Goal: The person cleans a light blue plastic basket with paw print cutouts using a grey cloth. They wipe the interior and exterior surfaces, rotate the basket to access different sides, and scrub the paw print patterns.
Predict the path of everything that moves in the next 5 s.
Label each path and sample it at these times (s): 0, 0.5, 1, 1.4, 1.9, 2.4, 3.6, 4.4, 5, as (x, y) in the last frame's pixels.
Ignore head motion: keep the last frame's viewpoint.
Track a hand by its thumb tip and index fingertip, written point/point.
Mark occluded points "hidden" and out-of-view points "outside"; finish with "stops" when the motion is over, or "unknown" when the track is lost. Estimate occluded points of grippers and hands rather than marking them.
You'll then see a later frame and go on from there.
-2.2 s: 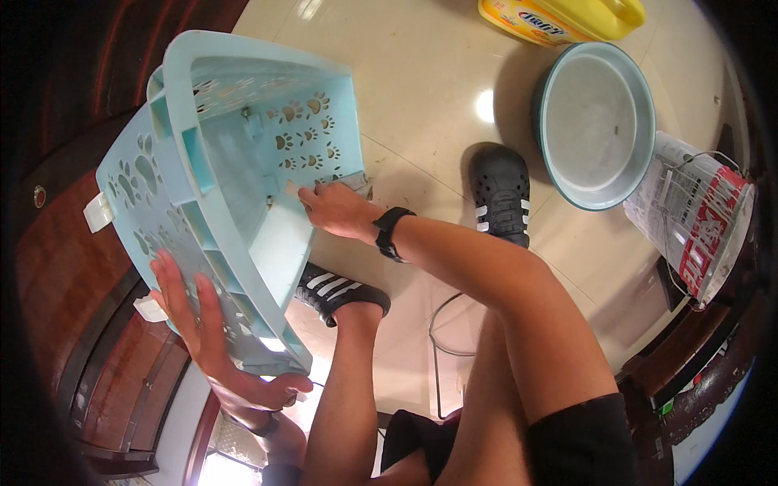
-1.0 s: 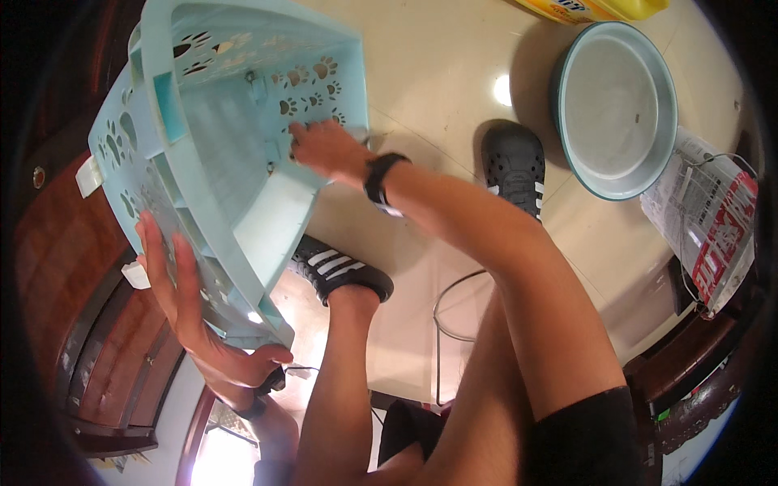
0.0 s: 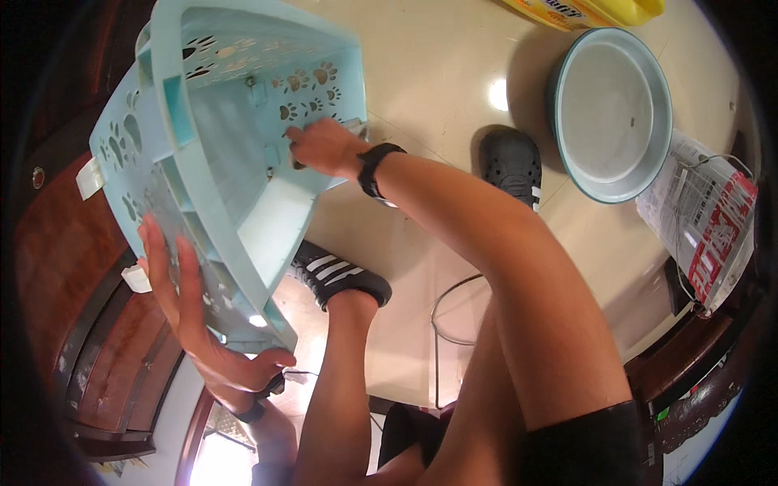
light blue plastic basket with paw print cutouts: (224, 165) (223, 163) (255, 145) (249, 145) (242, 146) (235, 147) (222, 155) (226, 157) hidden
grey cloth: (331, 134) (328, 131) (320, 115) (321, 163) (286, 96) (357, 153) (370, 156) (385, 156) (379, 162)
left hand: (311, 362)/(180, 232) (307, 360)/(173, 230) (306, 345)/(196, 219) unknown
right hand: (305, 155)/(304, 149) (303, 154)/(303, 149) (285, 126)/(280, 109) (286, 167)/(284, 162) (293, 108)/(289, 101) (336, 183)/(340, 181) (338, 185)/(326, 175) (352, 187)/(346, 174) (350, 183)/(338, 165)

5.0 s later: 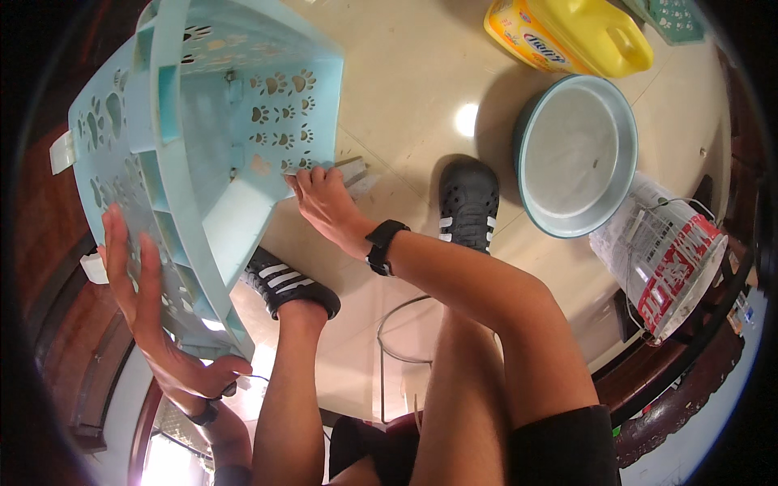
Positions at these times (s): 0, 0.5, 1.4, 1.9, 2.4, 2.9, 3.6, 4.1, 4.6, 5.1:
light blue plastic basket with paw print cutouts: hidden hidden hidden (234, 150) (216, 157) (217, 155) (217, 152) (224, 152) (206, 152) (202, 152)
grey cloth: (343, 176) (332, 166) (300, 103) (268, 167) (268, 140) (269, 109) (251, 166) (259, 159) (268, 152) (277, 144)
right hand: (312, 194)/(302, 174) (298, 188)/(286, 169) (301, 123)/(299, 112) (248, 185)/(245, 181) (267, 196)/(263, 188) (266, 137)/(258, 128) (241, 181)/(239, 175) (241, 183)/(237, 172) (306, 231)/(306, 226) (251, 178)/(246, 171)

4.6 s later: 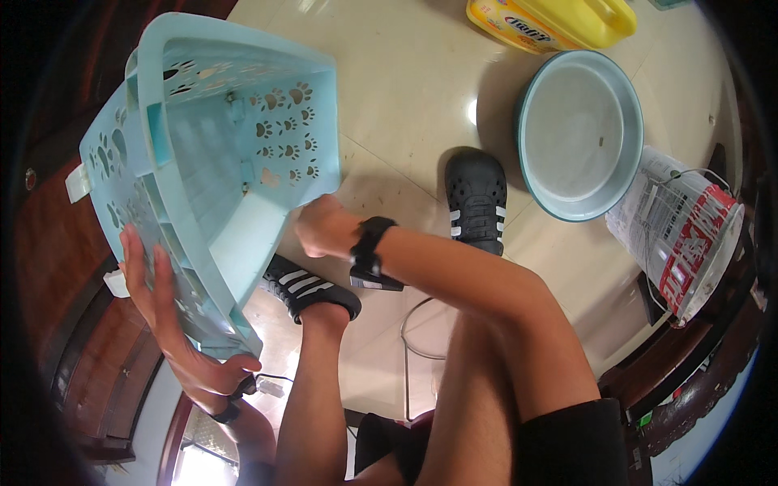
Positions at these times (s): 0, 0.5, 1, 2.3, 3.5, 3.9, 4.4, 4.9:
light blue plastic basket with paw print cutouts: (204, 175) (201, 175) (194, 185) (193, 191) (180, 209) (179, 210) (181, 212) (178, 201)
grey cloth: (274, 165) (281, 157) (317, 211) (317, 95) (312, 110) (320, 96) (324, 117) (320, 119)
left hand: (274, 366)/(159, 238) (270, 371)/(149, 248) (270, 372)/(150, 249) (266, 363)/(154, 239) (282, 361)/(179, 249) stops
right hand: (318, 237)/(318, 233) (260, 192)/(254, 186) (295, 248)/(291, 241) (332, 115)/(328, 104) (323, 139)/(318, 129) (328, 118)/(326, 108) (331, 142)/(325, 126) (324, 137)/(321, 124)

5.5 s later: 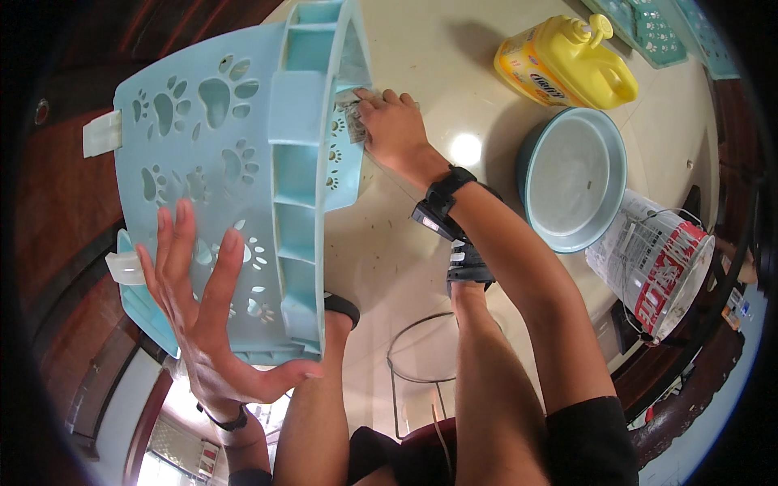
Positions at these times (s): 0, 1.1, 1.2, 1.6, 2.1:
light blue plastic basket with paw print cutouts: (241, 177) (254, 169) stops
grey cloth: (356, 113) (353, 112) (350, 109) (342, 102) (340, 105)
right hand: (369, 126)/(366, 113) (367, 125)/(366, 124) (356, 121)/(356, 121) (358, 114)/(365, 116) (351, 132)/(341, 119)

